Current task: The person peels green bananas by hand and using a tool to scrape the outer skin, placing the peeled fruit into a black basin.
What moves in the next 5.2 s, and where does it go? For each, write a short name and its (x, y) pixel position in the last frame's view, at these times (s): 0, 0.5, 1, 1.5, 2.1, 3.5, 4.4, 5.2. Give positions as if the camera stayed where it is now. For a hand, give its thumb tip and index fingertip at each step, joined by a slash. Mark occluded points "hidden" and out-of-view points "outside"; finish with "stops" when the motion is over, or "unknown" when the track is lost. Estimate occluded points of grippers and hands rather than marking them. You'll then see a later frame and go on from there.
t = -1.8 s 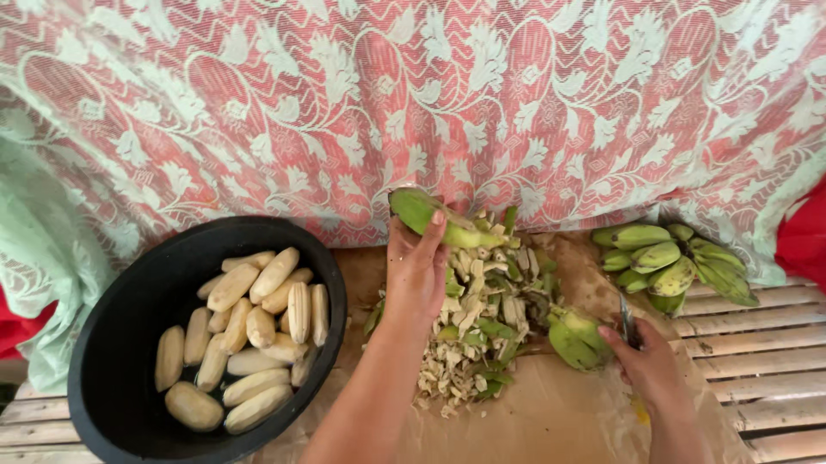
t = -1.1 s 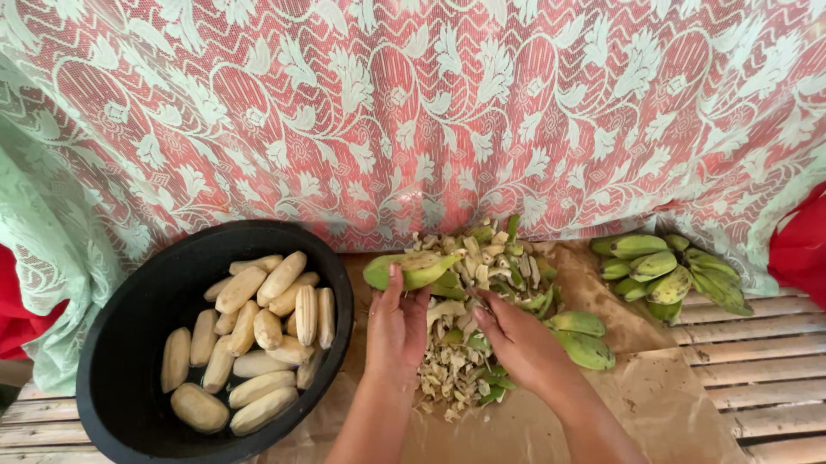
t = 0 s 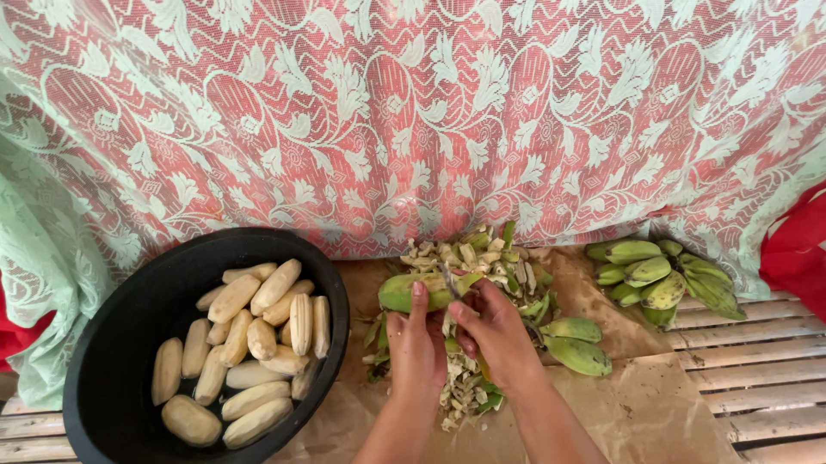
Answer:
green banana: (416, 291) (419, 276) (412, 266) (429, 275) (427, 288) (408, 270) (419, 272) (425, 269)
yellow-handled knife: (463, 309) (482, 311) (532, 250) (450, 287) (453, 287) (452, 345) (471, 346) (474, 326)
left hand: (414, 286)/(421, 282) (408, 267)/(414, 256) (419, 284)/(407, 245) (431, 298)/(430, 255) (428, 301)/(425, 264) (401, 271)/(404, 251) (412, 272)/(410, 250) (424, 269)/(421, 242)
right hand: (453, 305)/(455, 275) (469, 277)/(466, 276) (503, 221)/(510, 211) (443, 300)/(445, 253) (449, 294)/(447, 263) (437, 310)/(433, 280) (452, 315)/(443, 282) (456, 298)/(449, 271)

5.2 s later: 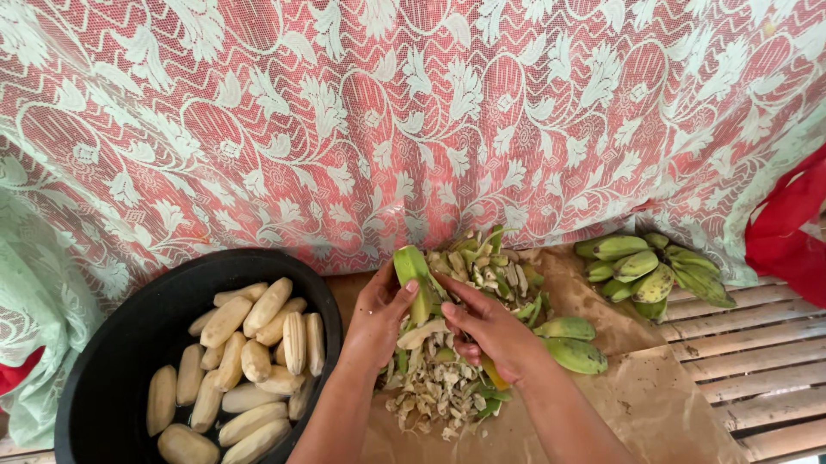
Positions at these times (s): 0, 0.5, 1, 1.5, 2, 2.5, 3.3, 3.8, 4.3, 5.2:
green banana: (414, 281) (416, 288) (423, 293) (389, 283) (399, 284) (401, 290) (395, 281) (407, 283) (408, 291) (413, 293)
yellow-handled knife: (466, 335) (464, 337) (471, 349) (493, 312) (466, 337) (450, 322) (445, 324) (452, 329) (473, 331) (479, 329)
left hand: (413, 282)/(410, 255) (421, 297)/(403, 262) (432, 305)/(425, 271) (385, 294)/(386, 262) (378, 288)/(394, 276) (383, 292)/(402, 282) (392, 287)/(393, 268) (413, 295)/(405, 268) (409, 307)/(404, 265) (416, 314)/(411, 266)
right hand: (446, 309)/(439, 282) (450, 305)/(442, 282) (454, 311)/(445, 287) (474, 280)/(475, 260) (440, 319)/(444, 274) (431, 327)/(429, 285) (429, 315)/(427, 285) (433, 306)/(429, 276) (447, 302)/(433, 280) (456, 295)/(441, 279)

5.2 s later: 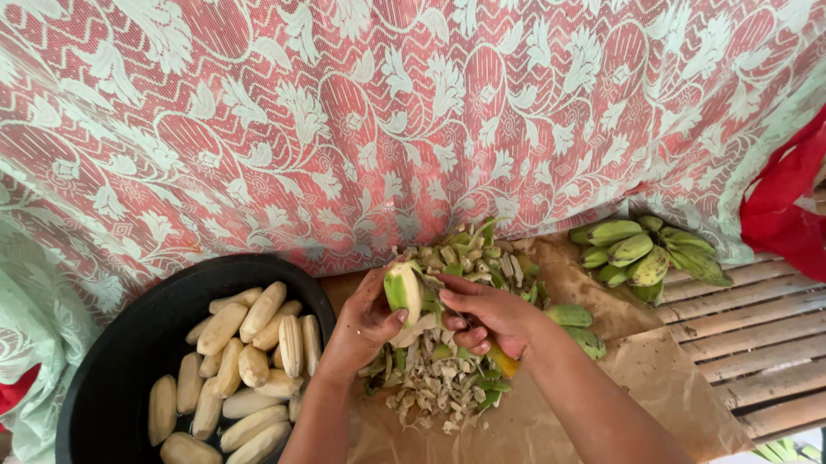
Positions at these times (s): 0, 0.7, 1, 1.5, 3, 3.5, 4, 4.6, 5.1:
green banana: (404, 291) (375, 275) (386, 282) (385, 278) (405, 283) (407, 286) (412, 289) (405, 284) (389, 283)
yellow-handled knife: (472, 324) (449, 338) (444, 342) (455, 324) (465, 347) (467, 339) (465, 341) (459, 333) (496, 301)
left hand: (408, 312)/(400, 264) (366, 279)/(371, 261) (384, 290)/(379, 271) (376, 282)/(369, 256) (396, 289)/(402, 265) (398, 295)/(399, 268) (409, 303)/(407, 269) (424, 293)/(412, 268) (391, 280)/(388, 258)
right hand: (446, 291)/(432, 276) (424, 307)/(424, 280) (419, 314)/(419, 281) (428, 286)/(417, 276) (444, 313)/(428, 290) (449, 304)/(434, 297) (445, 304)/(433, 298) (441, 309)/(438, 294) (470, 272)/(456, 263)

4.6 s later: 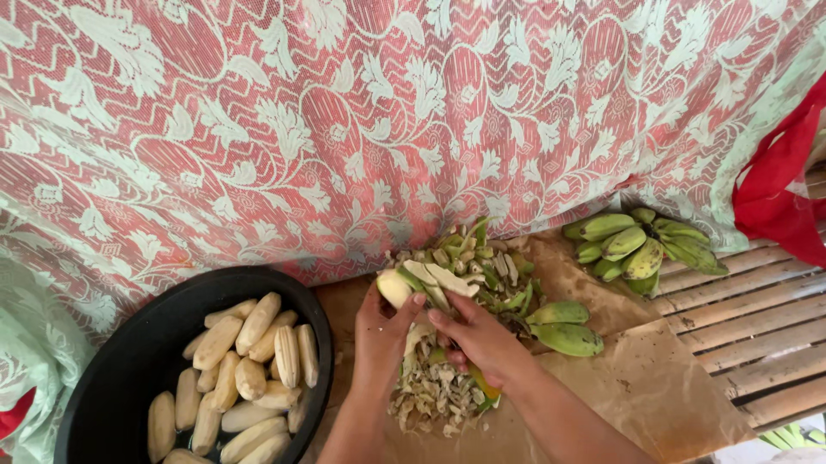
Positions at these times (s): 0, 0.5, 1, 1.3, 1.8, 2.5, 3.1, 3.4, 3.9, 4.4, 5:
green banana: (398, 289) (382, 289) (387, 295) (383, 291) (388, 294) (387, 297) (383, 304) (378, 301) (371, 294) (377, 303) (379, 301)
yellow-handled knife: (454, 335) (490, 301) (444, 293) (416, 303) (421, 320) (429, 339) (443, 343) (440, 335) (417, 335) (438, 352) (434, 341)
left hand: (417, 296)/(405, 272) (383, 285)/(380, 263) (393, 294)/(382, 267) (397, 301)/(383, 273) (404, 307)/(388, 278) (391, 307)/(385, 281) (383, 314)/(374, 282) (380, 310)/(375, 278) (359, 292)/(364, 277) (363, 299)/(373, 282) (380, 306)/(373, 278)
right hand: (435, 312)/(432, 297) (462, 273)/(449, 265) (433, 259)/(415, 281) (399, 302)/(397, 270) (408, 304)/(405, 281) (408, 330)/(403, 294) (414, 313)/(402, 296) (411, 309)/(395, 291) (399, 342)/(396, 301) (418, 329)/(405, 306) (408, 313)/(398, 295)

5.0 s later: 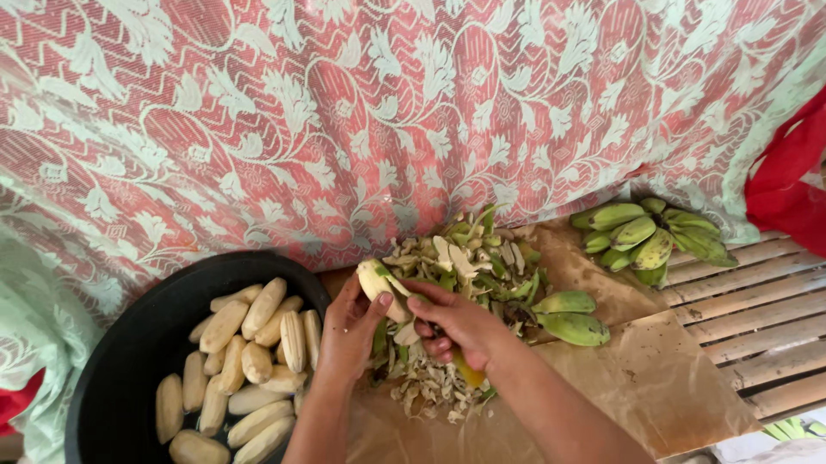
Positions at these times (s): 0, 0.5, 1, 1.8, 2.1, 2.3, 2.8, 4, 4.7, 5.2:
green banana: (383, 290) (369, 285) (360, 282) (383, 297) (387, 298) (388, 299) (386, 302) (382, 311) (386, 306) (376, 305)
yellow-handled knife: (439, 331) (444, 321) (440, 292) (448, 347) (446, 350) (442, 351) (444, 351) (420, 324) (416, 307) (432, 320)
left hand: (385, 296)/(378, 268) (353, 284)/(361, 262) (345, 286)/(350, 267) (376, 298)/(376, 274) (385, 301)/(382, 276) (391, 305)/(382, 277) (386, 304)/(383, 279) (383, 317)/(378, 287) (394, 319)/(379, 287) (370, 315)/(366, 280)
right hand: (413, 302)/(403, 285) (424, 282)/(412, 277) (422, 300)/(439, 248) (423, 320)/(409, 294) (421, 328)/(410, 294) (421, 320)/(413, 295) (419, 325)/(409, 297) (404, 321)/(404, 281) (401, 303)/(403, 277) (416, 288)/(410, 269)

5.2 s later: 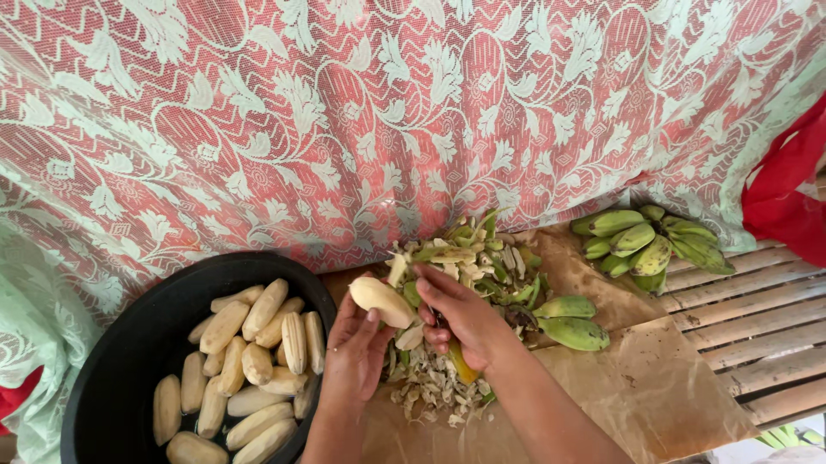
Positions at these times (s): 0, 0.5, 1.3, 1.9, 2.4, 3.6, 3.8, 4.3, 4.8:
green banana: (382, 302) (383, 300) (371, 296) (369, 296) (380, 302) (401, 315) (402, 317) (410, 322) (409, 330)
yellow-handled knife: (438, 317) (431, 333) (419, 323) (422, 323) (431, 333) (439, 334) (448, 319) (446, 332) (444, 342)
left hand: (376, 311)/(372, 277) (389, 314)/(378, 282) (366, 305)/(356, 279) (358, 305)/(356, 285) (366, 303)/(370, 283) (387, 311)/(395, 286) (390, 314)/(398, 289) (392, 317)/(404, 290) (393, 326)/(406, 302)
right hand: (423, 285)/(416, 267) (416, 313)/(410, 292) (402, 321)/(407, 290) (409, 325)/(411, 299) (417, 341)/(410, 301) (427, 341)/(430, 281) (432, 333)/(440, 271) (432, 338)/(437, 279) (427, 354)/(429, 288)

